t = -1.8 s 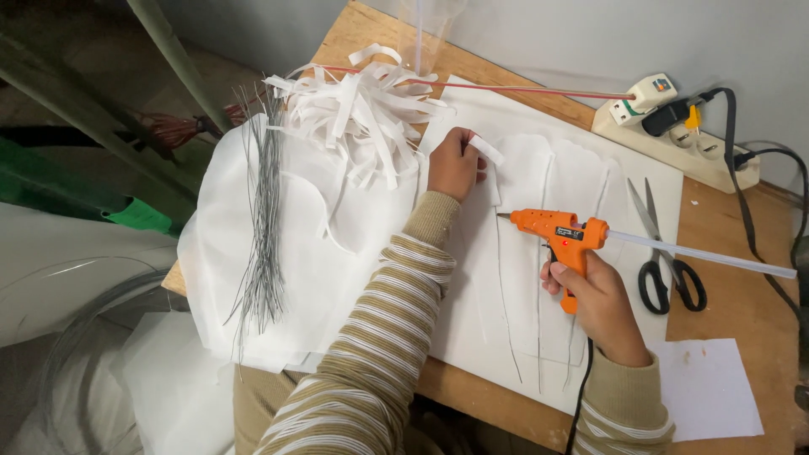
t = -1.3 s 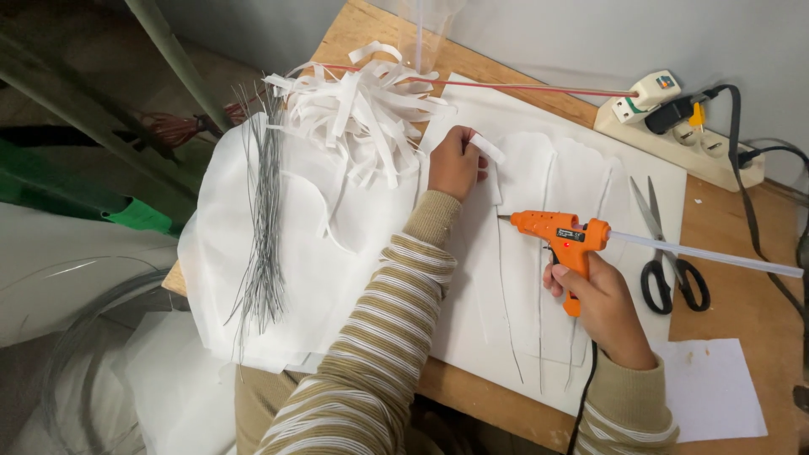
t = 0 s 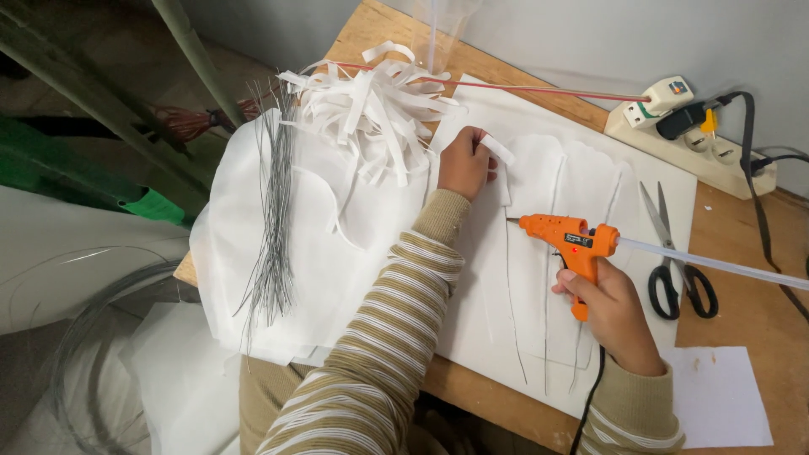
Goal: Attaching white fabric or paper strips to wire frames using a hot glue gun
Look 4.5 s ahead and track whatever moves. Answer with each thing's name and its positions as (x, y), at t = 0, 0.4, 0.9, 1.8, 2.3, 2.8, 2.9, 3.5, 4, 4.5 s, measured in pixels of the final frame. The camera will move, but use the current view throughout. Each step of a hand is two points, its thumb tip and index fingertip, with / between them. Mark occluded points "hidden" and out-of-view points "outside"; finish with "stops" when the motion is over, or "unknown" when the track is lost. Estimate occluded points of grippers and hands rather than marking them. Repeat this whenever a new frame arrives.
orange hot glue gun: (574, 244) (570, 243) (576, 242) (574, 233) (566, 234) (572, 235) (599, 256) (575, 243) (571, 240) (568, 238)
white fabric strip: (501, 162) (500, 162) (501, 162) (477, 171) (477, 171) (477, 171) (477, 171) (496, 190) (496, 178) (497, 177)
left hand: (483, 148)/(489, 144) (483, 148)/(490, 144) (483, 148)/(490, 145) (645, 235)/(693, 222) (615, 227)/(630, 253) (677, 260)/(674, 249) (635, 209)/(620, 187) (501, 178)/(493, 187) (504, 178)/(492, 162) (497, 171)/(491, 163)
right hand: (564, 270)/(559, 290) (559, 268)/(554, 287) (560, 265)/(551, 271) (568, 269)/(570, 282) (576, 261)/(571, 270) (583, 257)/(569, 260) (585, 259)/(569, 261) (567, 259)/(552, 260) (558, 258)/(548, 271) (555, 251)/(544, 268)

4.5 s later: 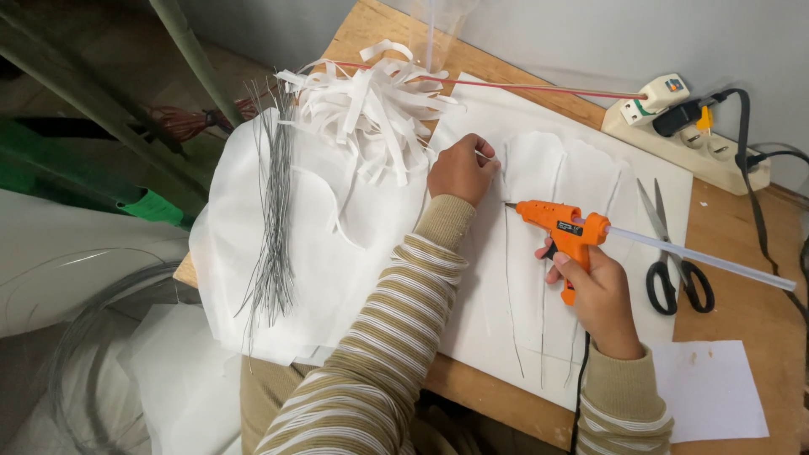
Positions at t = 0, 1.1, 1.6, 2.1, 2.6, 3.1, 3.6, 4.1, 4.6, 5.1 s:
right hand: (553, 246)/(543, 263) (556, 255)/(544, 261) (558, 258)/(547, 270) (558, 259)/(550, 277) (556, 263)/(552, 282) (559, 262)/(553, 277) (560, 268)/(557, 290) (563, 264)/(552, 272) (559, 266)/(553, 286) (567, 268)/(560, 286)

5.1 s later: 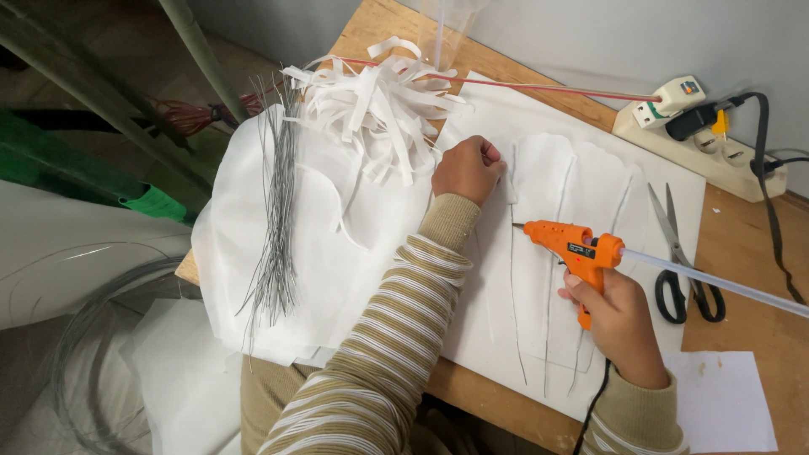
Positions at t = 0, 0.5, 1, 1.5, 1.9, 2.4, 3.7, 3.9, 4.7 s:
orange hot glue gun: (578, 253) (612, 267) (699, 412) (715, 419) (735, 427) stops
white fabric strip: (507, 177) (508, 178) (515, 174) (536, 186) (551, 191) (533, 214) (517, 264) stops
left hand: (497, 167)/(496, 165) (496, 168)/(497, 164) (519, 166)/(510, 148) (550, 170)/(544, 154) (561, 189)/(566, 168) (511, 180)/(514, 168) (509, 196)/(509, 188) (505, 192)/(509, 188) (503, 185)/(508, 184)
right hand: (574, 274)/(567, 292) (603, 295)/(583, 290) (692, 411)/(676, 427) unknown

